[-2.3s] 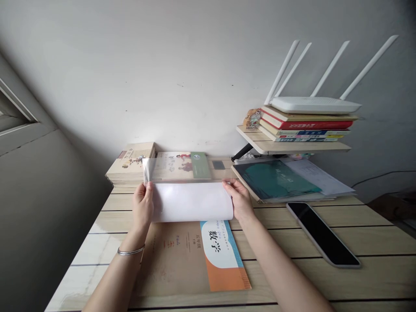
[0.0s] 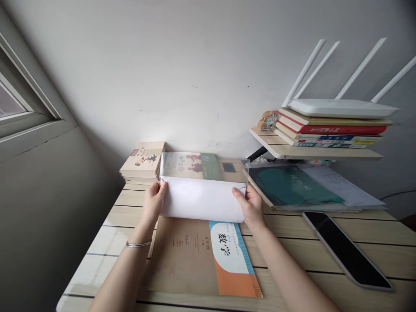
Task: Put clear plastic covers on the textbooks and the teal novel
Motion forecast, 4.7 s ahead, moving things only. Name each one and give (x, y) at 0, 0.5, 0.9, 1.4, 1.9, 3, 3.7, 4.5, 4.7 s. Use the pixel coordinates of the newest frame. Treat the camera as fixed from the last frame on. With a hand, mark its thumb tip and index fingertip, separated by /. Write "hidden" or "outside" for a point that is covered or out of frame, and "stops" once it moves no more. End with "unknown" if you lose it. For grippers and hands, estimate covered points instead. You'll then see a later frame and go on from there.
right hand: (233, 189)/(233, 188) (233, 187)/(234, 193) (234, 188)/(234, 191) (235, 190)/(234, 190) (235, 190)/(235, 192) (234, 195)/(235, 201) (238, 194)/(237, 201) stops

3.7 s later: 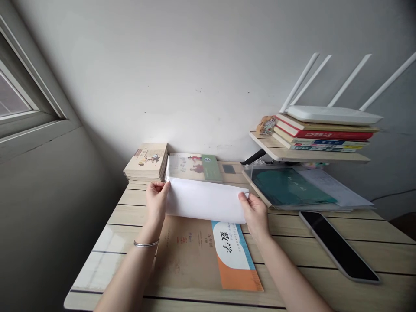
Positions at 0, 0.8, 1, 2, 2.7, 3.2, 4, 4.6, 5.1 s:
math textbook: (203, 234) (202, 233) (202, 233) (202, 231) (203, 230) (201, 231) (220, 226) (220, 232) (216, 235)
clear plastic book cover: (208, 171) (204, 171) (204, 170) (201, 168) (200, 168) (198, 168) (194, 167) (162, 234) (160, 250)
left hand: (170, 182)/(163, 186) (178, 185)/(173, 189) (177, 185)/(173, 190) (175, 182)/(171, 191) (173, 181)/(170, 190) (171, 181)/(166, 192) (176, 183)/(174, 186) (189, 270)/(179, 283) (163, 232)/(161, 240)
right hand: (240, 193)/(239, 200) (239, 190)/(240, 200) (241, 187)/(241, 199) (241, 185)/(239, 197) (246, 188)/(240, 193) (246, 245)/(244, 243) (258, 217)/(264, 212) (228, 190)/(223, 188) (205, 184)/(203, 185)

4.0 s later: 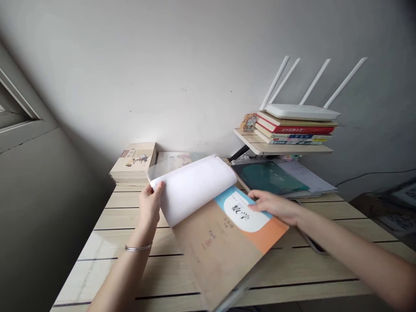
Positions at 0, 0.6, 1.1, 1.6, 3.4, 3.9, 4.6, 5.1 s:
math textbook: (209, 221) (210, 227) (206, 230) (206, 232) (206, 232) (209, 216) (213, 198) (206, 198)
clear plastic book cover: (182, 166) (153, 235) (151, 252) (162, 249) (152, 247) (157, 225) (162, 203) (153, 204)
left hand: (165, 182)/(163, 186) (181, 267)/(172, 281) (154, 232)/(152, 241) (168, 192)/(167, 194) (186, 285)/(184, 287) unknown
right hand: (243, 209)/(249, 204) (216, 186)/(211, 184) (194, 182)/(193, 183) (174, 190)/(174, 190) (199, 224)/(195, 221) unknown

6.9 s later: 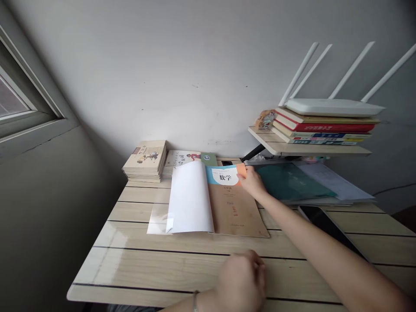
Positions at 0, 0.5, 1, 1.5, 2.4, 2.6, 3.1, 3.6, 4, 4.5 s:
clear plastic book cover: (161, 208) (162, 209) (165, 206) (165, 206) (161, 206) (162, 205) (169, 201) (171, 202) stops
left hand: (264, 265)/(261, 270) (193, 230)/(194, 240) (193, 231)/(197, 232) (194, 235)/(200, 239) (186, 230)/(187, 233) (157, 184)/(165, 185) (169, 167)/(176, 166) unknown
right hand: (238, 175)/(240, 170) (209, 233)/(196, 227) (204, 229)/(195, 221) (201, 232)/(191, 223) (207, 232)/(201, 226) (206, 185)/(200, 185) (192, 160)/(191, 160) (192, 160)/(195, 162) (193, 159)/(195, 160) (191, 160)/(192, 160)

